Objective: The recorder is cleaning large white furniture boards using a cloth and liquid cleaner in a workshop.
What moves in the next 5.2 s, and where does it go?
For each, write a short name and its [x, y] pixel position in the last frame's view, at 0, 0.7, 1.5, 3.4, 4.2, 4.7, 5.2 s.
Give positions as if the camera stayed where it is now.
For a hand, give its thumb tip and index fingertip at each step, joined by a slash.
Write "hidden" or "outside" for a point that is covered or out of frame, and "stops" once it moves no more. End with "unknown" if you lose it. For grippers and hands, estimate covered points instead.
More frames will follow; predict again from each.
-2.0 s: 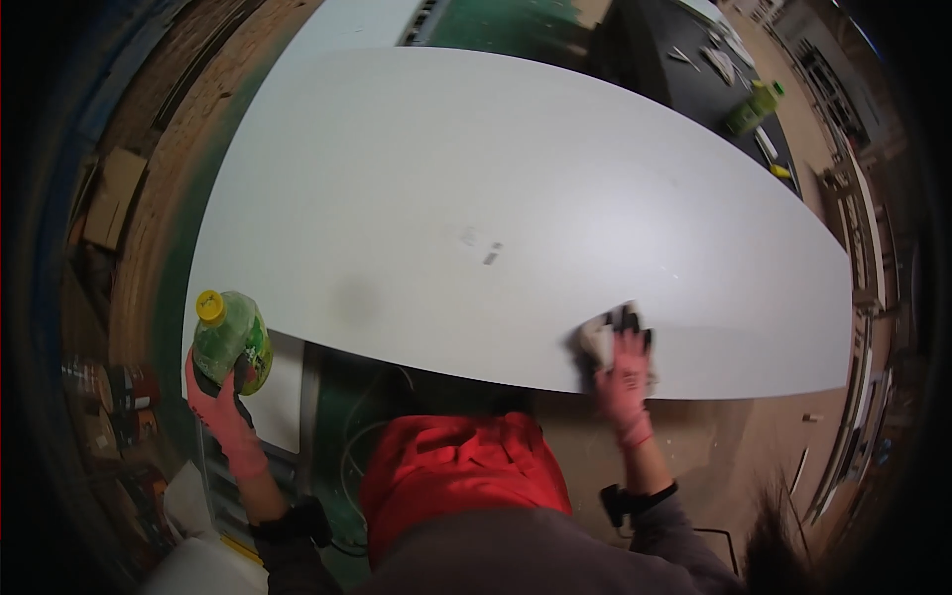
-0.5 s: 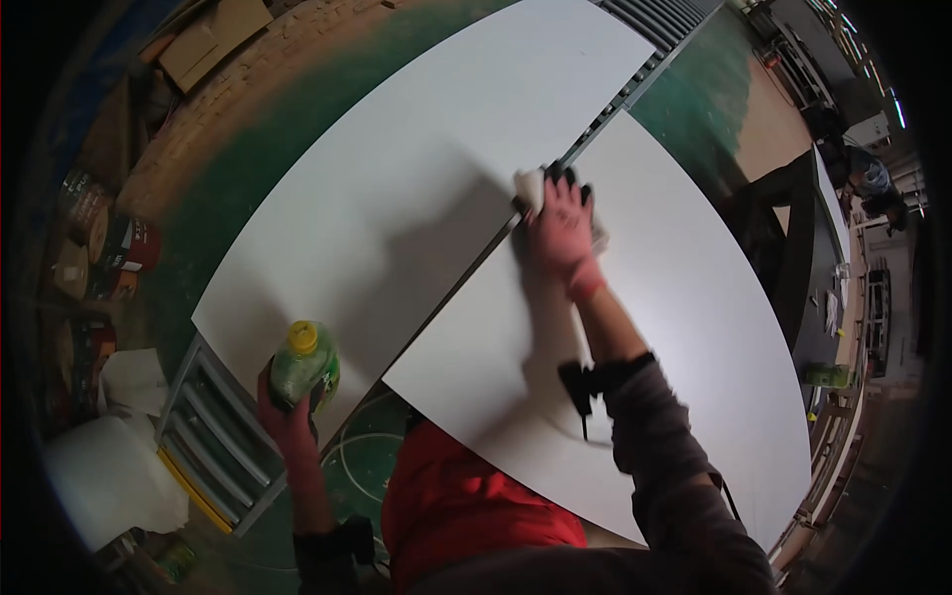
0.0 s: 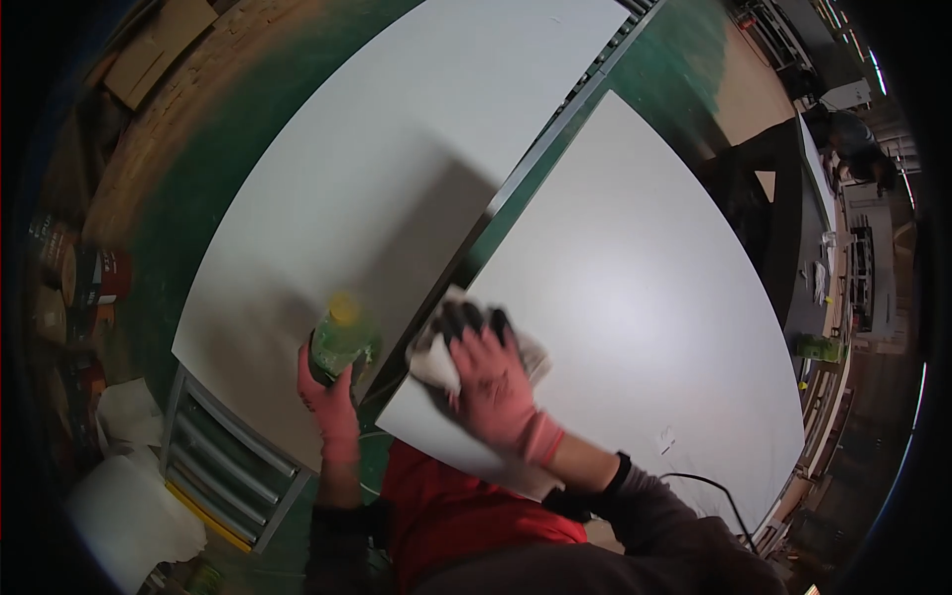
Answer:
off-white cleaning cloth: [458, 350] [520, 204] [454, 409] [563, 289] [450, 175] [687, 391] [715, 260]
green plastic bottle with yellow cap: [344, 339] [354, 346] [351, 347] [313, 232] [334, 190] [325, 203] [521, 121]
left hand: [348, 360]/[322, 334] [357, 368]/[328, 338] [346, 365]/[331, 341] [298, 254]/[270, 213] [301, 233]/[275, 181] [299, 210]/[281, 167] [504, 138]/[513, 90]
right hand: [449, 403]/[448, 352] [517, 234]/[527, 190] [474, 439]/[452, 406] [565, 344]/[577, 300] [422, 220]/[428, 211] [707, 400]/[696, 384] [705, 274]/[721, 265]

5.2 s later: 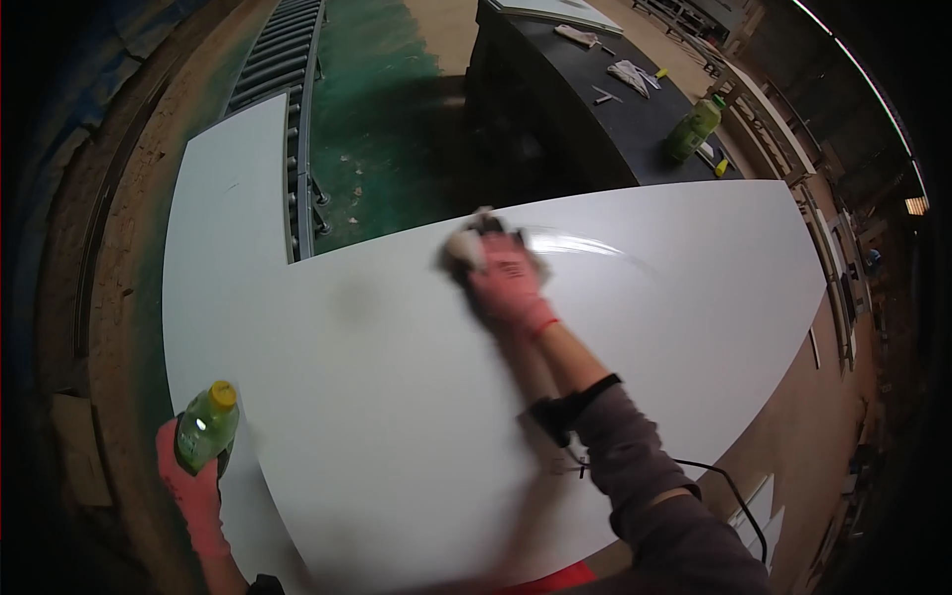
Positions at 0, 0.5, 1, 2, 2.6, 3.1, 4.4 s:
off-white cleaning cloth: [479, 250] [547, 220] [693, 272] [356, 331] [561, 218] [696, 259] [745, 275]
green plastic bottle with yellow cap: [207, 425] [273, 376] [491, 245] [265, 360] [307, 420] [420, 366] [380, 427]
left hand: [209, 447]/[186, 419] [266, 397]/[246, 359] [481, 256]/[484, 236] [260, 391]/[240, 356] [311, 442]/[273, 417] [437, 375]/[397, 349] [383, 460]/[345, 423]
right hand: [482, 273]/[490, 244] [547, 244]/[555, 224] [688, 280]/[702, 262] [331, 370]/[327, 323] [543, 233]/[553, 200] [691, 276]/[699, 252] [733, 281]/[744, 276]

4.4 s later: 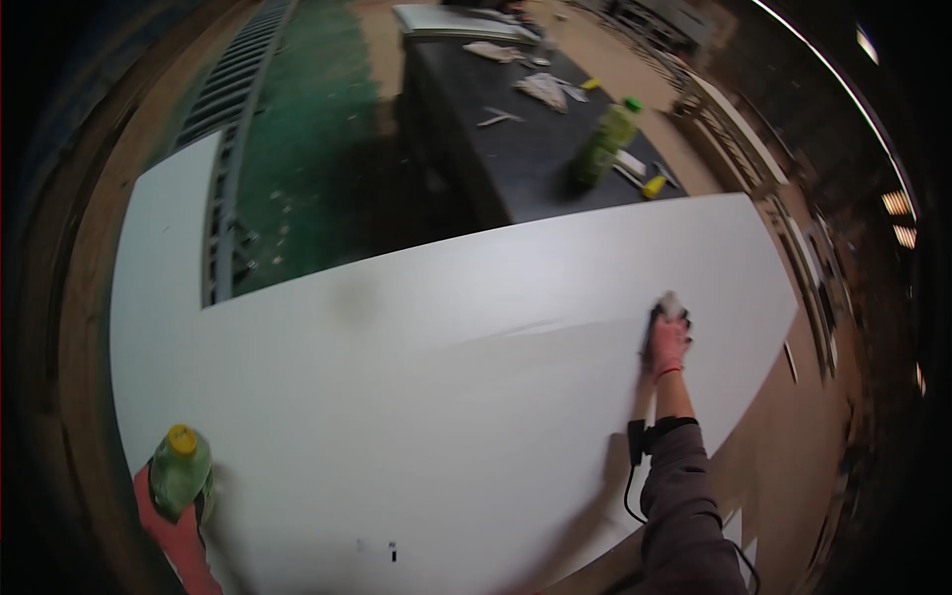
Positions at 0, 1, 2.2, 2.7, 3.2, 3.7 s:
off-white cleaning cloth: [668, 311] [163, 499] [300, 456] outside [561, 534] [371, 511]
green plastic bottle with yellow cap: [181, 473] hidden outside hidden hidden hidden
right hand: [650, 319]/[668, 311] [178, 527]/[161, 508] [300, 483]/[299, 450] outside [547, 553]/[564, 528] [350, 520]/[370, 486]

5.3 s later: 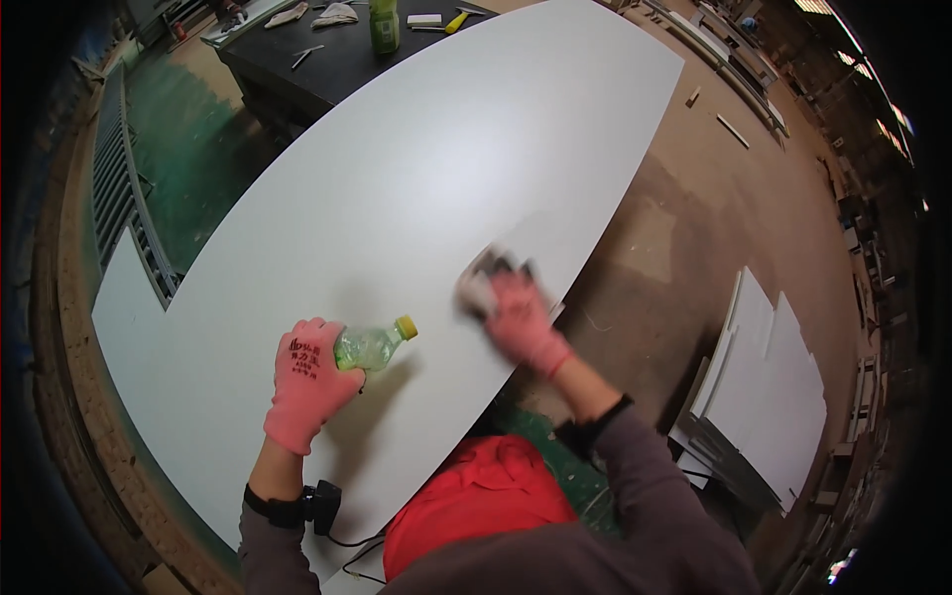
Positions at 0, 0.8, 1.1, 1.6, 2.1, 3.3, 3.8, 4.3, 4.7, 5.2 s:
off-white cleaning cloth: [489, 286] [414, 419] [493, 224] [350, 363] [703, 216] [591, 110] [324, 159] [363, 483] [375, 143] [312, 351]
green plastic bottle with yellow cap: [366, 347] [376, 281] [340, 271] [288, 311] [422, 250] [258, 395] [339, 544] [384, 565] [291, 458] [272, 394]
left hand: [353, 364]/[345, 336] [364, 300]/[354, 275] [329, 302]/[315, 266] [270, 351]/[248, 310] [393, 302]/[359, 268] [275, 425]/[241, 432] [374, 558]/[356, 577] [412, 569]/[399, 589] [330, 486]/[300, 491] [292, 421]/[257, 438]
right hand: [490, 312]/[495, 276] [415, 452]/[392, 412] [486, 248]/[495, 219] [341, 399]/[330, 356] [697, 200]/[688, 205] [578, 105]/[586, 110] [330, 171]/[323, 153] [378, 508]/[351, 508] [373, 159]/[376, 141] [324, 373]/[297, 358]

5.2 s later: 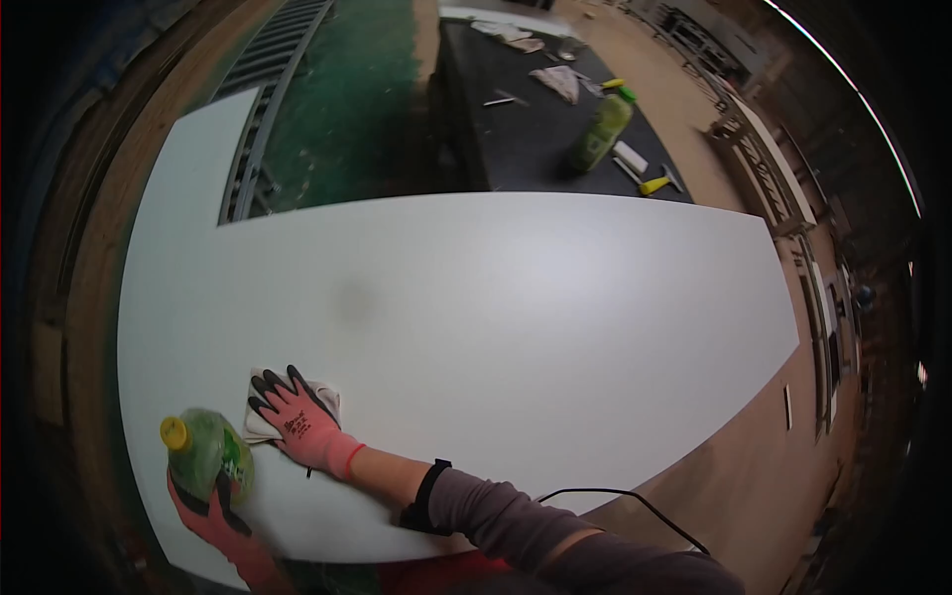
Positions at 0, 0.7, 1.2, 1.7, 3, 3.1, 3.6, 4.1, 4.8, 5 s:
off-white cleaning cloth: [283, 406] [701, 245] [625, 282] [792, 389] [740, 230] [760, 249] [618, 322] [732, 229] [763, 401] [725, 429]
green plastic bottle with yellow cap: [208, 458] [411, 363] [498, 138] [505, 137] [589, 134] stops
scraper with yellow handle: [657, 183] [657, 183] [657, 183] [657, 183] [633, 156] [639, 152] [667, 158] stops
left hand: [215, 480]/[174, 455] [425, 391]/[364, 334] [514, 137]/[490, 124] [518, 143]/[494, 132] [609, 172]/[606, 149] [618, 164]/[613, 140] [621, 176]/[611, 157] [564, 206]/[548, 190] [602, 217]/[589, 196] [667, 289]/[666, 267]
right hand: [279, 435]/[265, 399] [691, 245]/[702, 241] [626, 304]/[617, 276] [789, 387]/[791, 389] [729, 239]/[734, 229] [753, 246]/[759, 246] [620, 331]/[607, 317] [730, 228]/[734, 220] [755, 405]/[767, 403] [719, 446]/[723, 423]

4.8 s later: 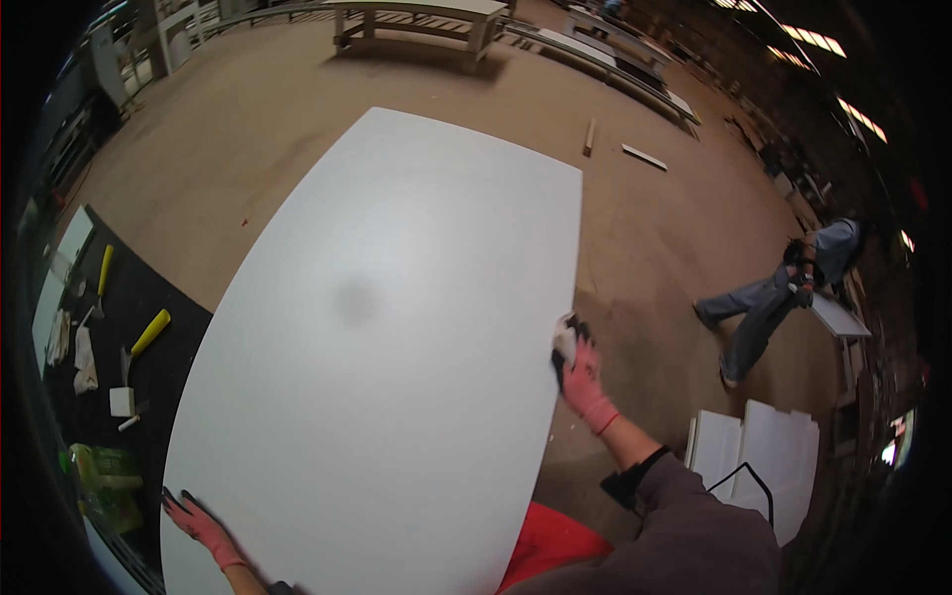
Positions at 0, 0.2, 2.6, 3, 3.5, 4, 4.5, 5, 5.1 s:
off-white cleaning cloth: [567, 341] [506, 506] [613, 203] [482, 417] [579, 147] [374, 317] [238, 326] [501, 138] [561, 155]
left hand: [181, 498]/[163, 495] [261, 496]/[237, 480] [246, 507]/[226, 507] [250, 505]/[229, 505] [264, 506]/[239, 504] [272, 500]/[245, 498] [264, 520]/[242, 522] stops
right hand: [558, 362]/[575, 334] [513, 536]/[492, 511] [627, 208]/[612, 204] [507, 420]/[467, 405] [593, 132]/[571, 136] [414, 313]/[381, 303] [252, 348]/[225, 324] [501, 139]/[509, 138] [555, 156]/[556, 166]

